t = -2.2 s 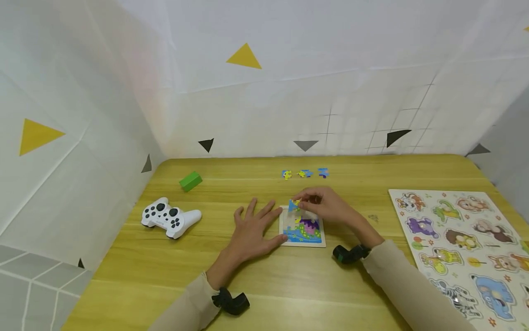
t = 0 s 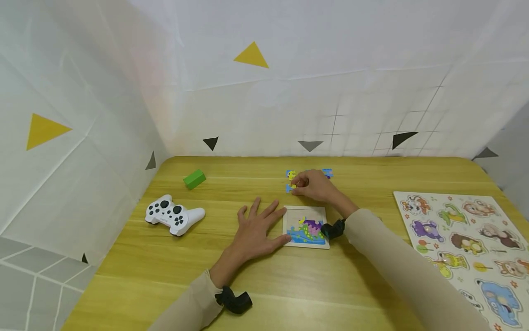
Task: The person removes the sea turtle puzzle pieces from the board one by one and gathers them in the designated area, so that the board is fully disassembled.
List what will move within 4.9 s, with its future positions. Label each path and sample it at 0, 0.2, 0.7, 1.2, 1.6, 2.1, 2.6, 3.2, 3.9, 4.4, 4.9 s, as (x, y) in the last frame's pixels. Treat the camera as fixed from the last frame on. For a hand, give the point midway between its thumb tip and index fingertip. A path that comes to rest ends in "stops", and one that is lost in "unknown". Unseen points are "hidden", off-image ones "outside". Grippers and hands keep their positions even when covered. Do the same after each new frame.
right hand: (298, 189) (297, 188) (297, 187) (297, 186) (299, 188) (305, 203) (309, 221) (309, 225) stops

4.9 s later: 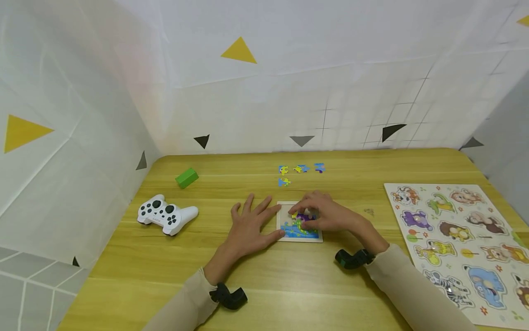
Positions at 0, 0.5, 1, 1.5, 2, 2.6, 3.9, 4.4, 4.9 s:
green, yellow and purple puzzle piece: (299, 219) (299, 220) (300, 219) (300, 218) (303, 207) (305, 191) (301, 183) stops
right hand: (301, 221) (301, 221) (302, 220) (302, 219) (308, 206) (311, 191) (306, 183) stops

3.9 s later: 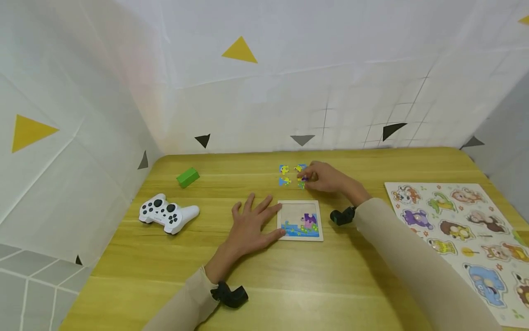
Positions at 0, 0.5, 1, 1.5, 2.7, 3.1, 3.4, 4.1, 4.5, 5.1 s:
right hand: (307, 182) (307, 181) (308, 179) (310, 188) (312, 221) stops

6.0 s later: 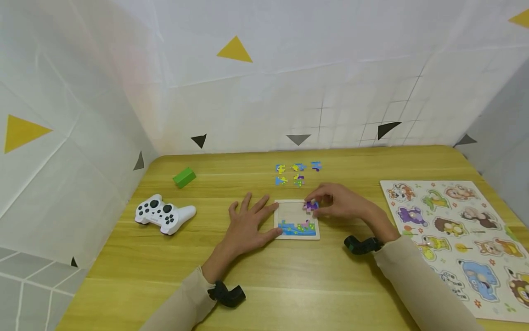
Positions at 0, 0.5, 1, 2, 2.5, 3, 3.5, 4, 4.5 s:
purple puzzle piece: (311, 206) (314, 196) (315, 189) (316, 179) stops
right hand: (314, 208) (318, 198) (319, 191) (320, 180) (320, 178) (321, 175) (318, 182) (310, 191) (301, 205)

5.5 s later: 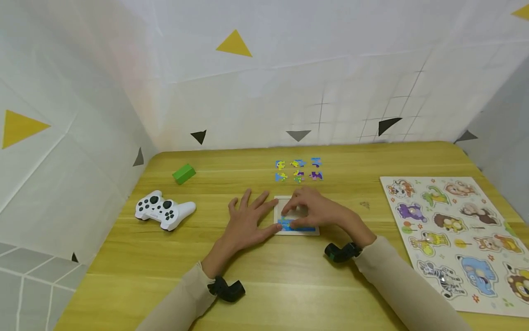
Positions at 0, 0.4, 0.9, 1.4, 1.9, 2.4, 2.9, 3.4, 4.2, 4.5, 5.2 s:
light blue corner puzzle piece: (284, 224) (285, 224) (285, 226) (284, 228) (284, 229) (284, 229) (284, 228) (283, 228) (286, 203) (284, 196) (283, 191)
right hand: (292, 222) (291, 224) (291, 226) (291, 226) (291, 227) (292, 226) (290, 229) (288, 231) (290, 203) (289, 198) (286, 192)

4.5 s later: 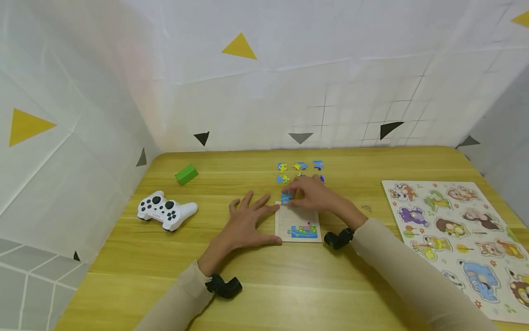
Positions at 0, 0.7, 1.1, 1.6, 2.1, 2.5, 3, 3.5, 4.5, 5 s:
right hand: (290, 200) (288, 194) (287, 194) (286, 194) (287, 194) (290, 194) (296, 204) (299, 215) (301, 232) (301, 232)

